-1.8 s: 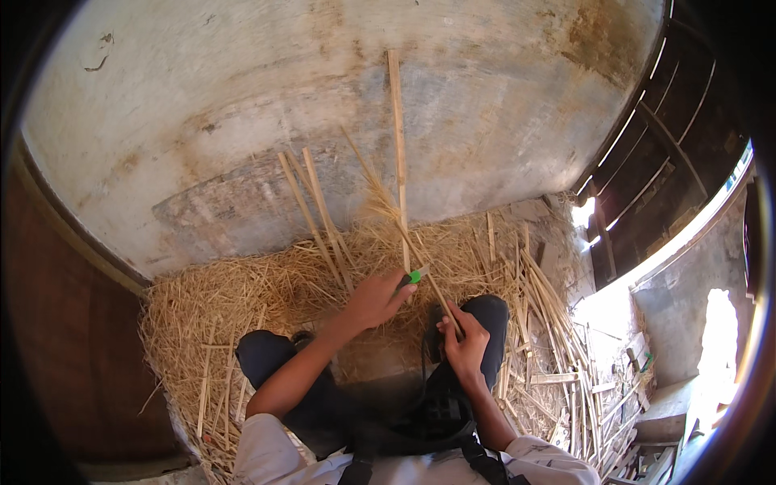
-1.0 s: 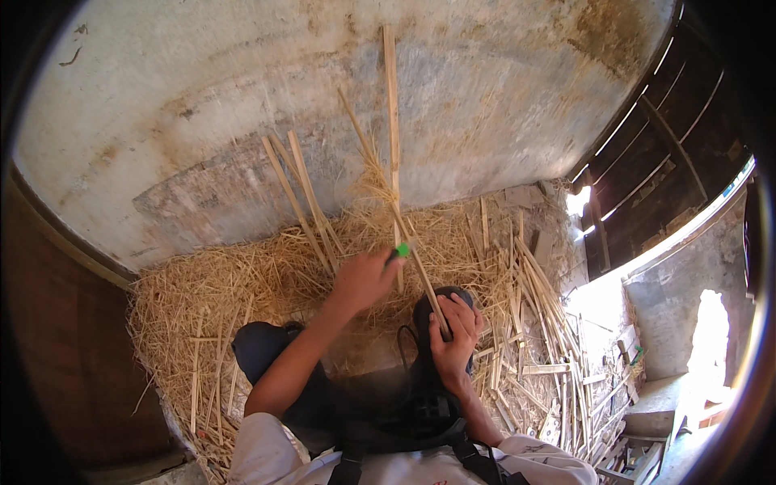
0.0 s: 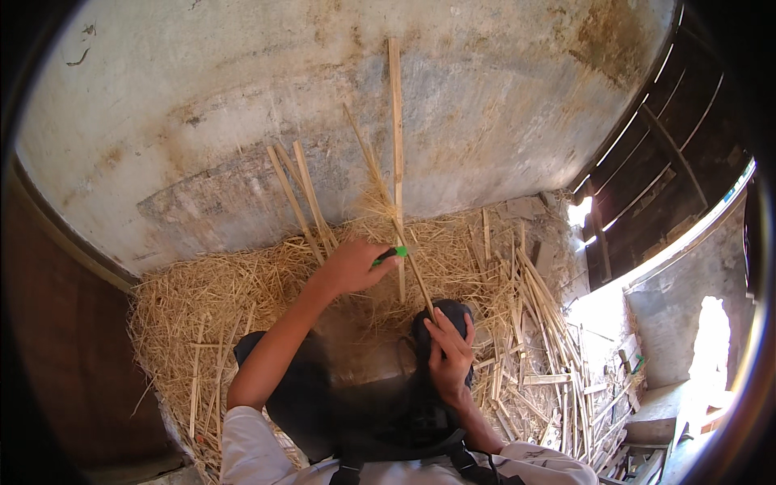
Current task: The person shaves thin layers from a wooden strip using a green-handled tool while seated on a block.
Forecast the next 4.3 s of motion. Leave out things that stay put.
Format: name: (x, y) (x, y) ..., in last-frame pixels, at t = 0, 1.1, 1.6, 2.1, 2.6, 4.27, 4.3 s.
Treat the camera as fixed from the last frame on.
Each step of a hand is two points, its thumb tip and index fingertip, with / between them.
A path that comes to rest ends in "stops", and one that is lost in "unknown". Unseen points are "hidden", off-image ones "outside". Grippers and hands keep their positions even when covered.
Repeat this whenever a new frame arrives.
green-handled knife: (396, 252) (381, 230) (403, 272) (397, 260) (400, 264) (395, 254) (393, 249)
left hand: (396, 256)/(381, 257) (385, 241)/(370, 244) (405, 283)/(389, 278) (401, 270)/(385, 269) (401, 268)/(385, 270) (397, 260)/(384, 265) (395, 254)/(381, 260)

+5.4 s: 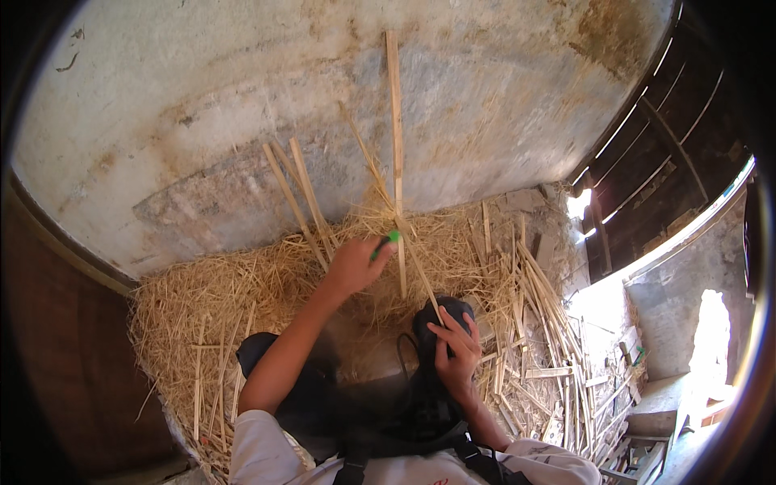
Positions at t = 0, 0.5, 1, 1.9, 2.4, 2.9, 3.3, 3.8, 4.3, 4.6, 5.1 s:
green-handled knife: (389, 239) (402, 258) (398, 247) (390, 235) (396, 248) (397, 245) (401, 253) (381, 224) (393, 242) (381, 225) (398, 250)
left hand: (395, 248)/(382, 255) (402, 261)/(385, 266) (401, 262)/(386, 259) (394, 247)/(377, 252) (398, 253)/(378, 261) (396, 251)/(377, 260) (400, 258)/(383, 264) (385, 233)/(369, 242) (396, 250)/(381, 258) (386, 235)/(370, 246) (400, 260)/(386, 264)

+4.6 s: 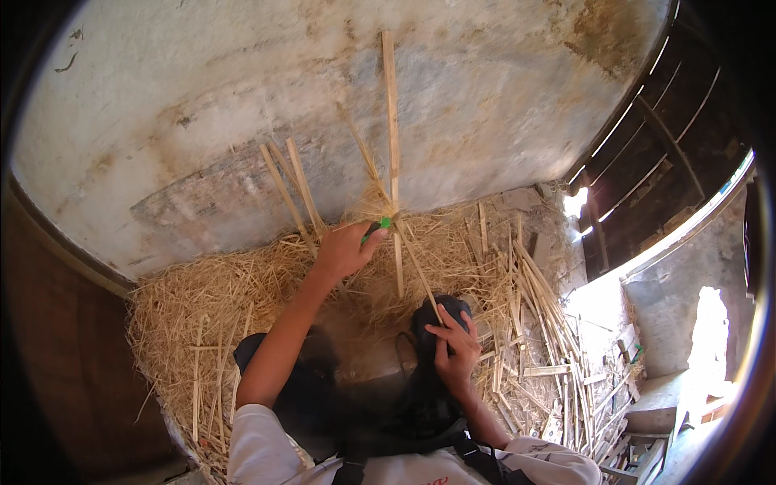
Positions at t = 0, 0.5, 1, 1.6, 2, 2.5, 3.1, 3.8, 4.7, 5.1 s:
green-handled knife: (381, 224) (397, 249) (375, 226) (399, 255) (400, 254) (401, 257) (388, 239) (398, 254) (389, 236) (387, 234)
left hand: (386, 234)/(369, 245) (400, 259)/(386, 263) (381, 235)/(366, 243) (398, 259)/(382, 261) (398, 258)/(383, 261) (400, 261)/(381, 266) (394, 251)/(378, 256) (397, 263)/(385, 261) (393, 246)/(382, 247) (392, 243)/(378, 244)

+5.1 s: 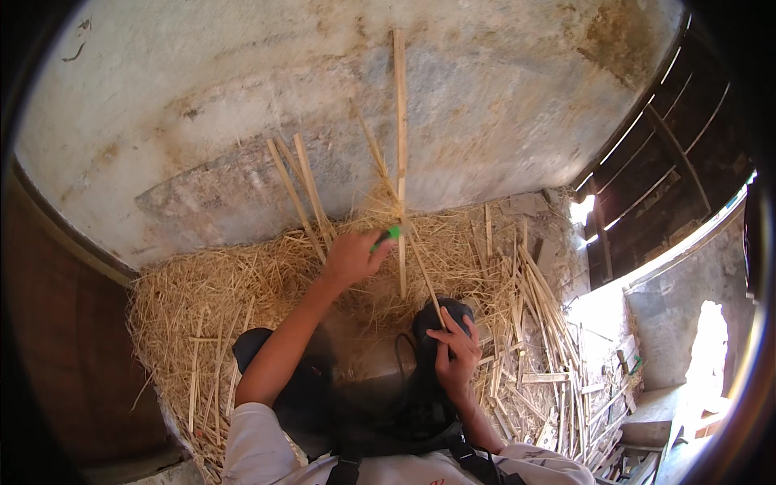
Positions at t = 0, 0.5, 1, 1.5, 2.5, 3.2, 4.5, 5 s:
green-handled knife: (390, 234) (399, 241) (401, 248) (402, 251) (394, 234) (387, 225) (399, 247) (387, 224)

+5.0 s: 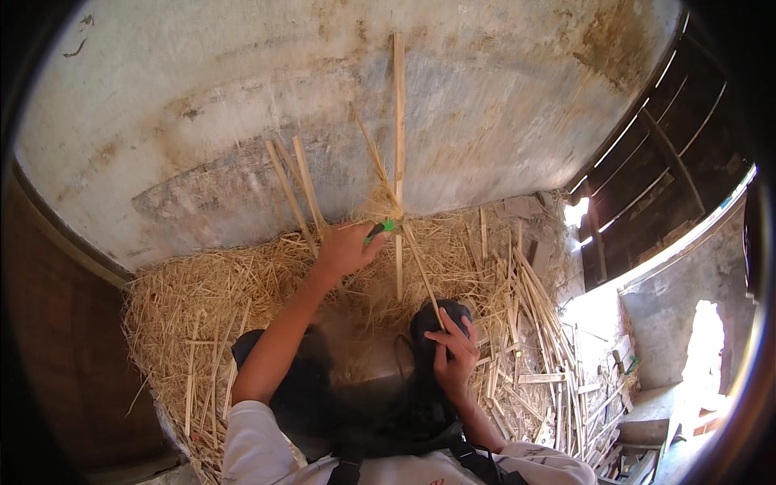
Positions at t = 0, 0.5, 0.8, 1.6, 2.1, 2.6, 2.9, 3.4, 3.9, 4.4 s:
green-handled knife: (384, 227) (403, 260) (409, 273) (405, 266) (403, 256) (392, 236) (400, 253) (394, 242) (384, 227) (382, 229)
left hand: (387, 236)/(372, 244) (405, 269)/(390, 263) (408, 278)/(394, 275) (404, 272)/(392, 269) (404, 263)/(390, 264) (396, 249)/(380, 249) (401, 259)/(385, 261) (397, 252)/(382, 253) (390, 238)/(374, 242) (385, 238)/(374, 237)

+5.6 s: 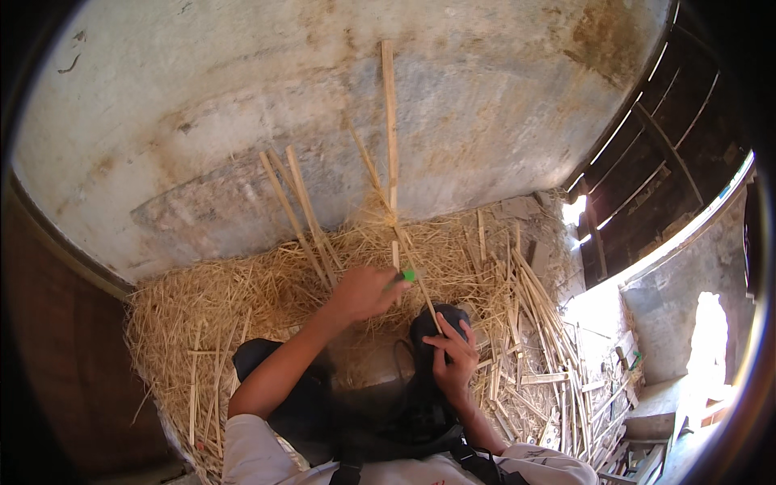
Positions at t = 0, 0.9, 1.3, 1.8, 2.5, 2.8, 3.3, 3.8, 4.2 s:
green-handled knife: (405, 276) (377, 232) (406, 288) (390, 249) (381, 237) (407, 285) (378, 234) (399, 267) (387, 242)
left hand: (406, 284)/(391, 276) (381, 243)/(369, 242) (408, 296)/(393, 288) (391, 258)/(379, 259) (386, 247)/(372, 249) (408, 292)/(394, 285) (382, 244)/(370, 242) (401, 273)/(389, 266) (390, 253)/(378, 256)

